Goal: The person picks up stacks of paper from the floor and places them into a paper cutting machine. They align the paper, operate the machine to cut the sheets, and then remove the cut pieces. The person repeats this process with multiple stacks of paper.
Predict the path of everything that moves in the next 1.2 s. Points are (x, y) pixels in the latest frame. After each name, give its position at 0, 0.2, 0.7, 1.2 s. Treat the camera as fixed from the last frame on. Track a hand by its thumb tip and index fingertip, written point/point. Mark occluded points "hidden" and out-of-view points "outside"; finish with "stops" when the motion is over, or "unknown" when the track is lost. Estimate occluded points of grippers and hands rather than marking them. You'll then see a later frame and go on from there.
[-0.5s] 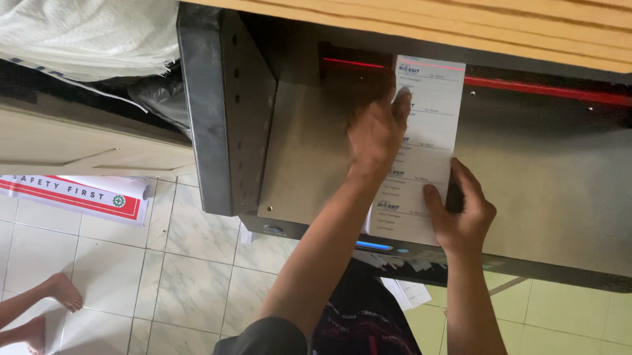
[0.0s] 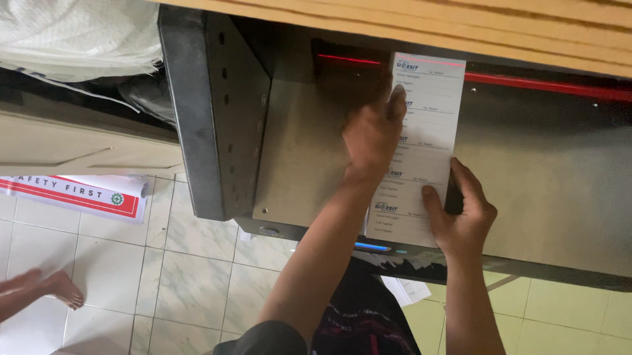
left hand: (402, 95)/(395, 117) (402, 93)/(397, 114) (403, 82)/(399, 91) (399, 73)/(398, 70)

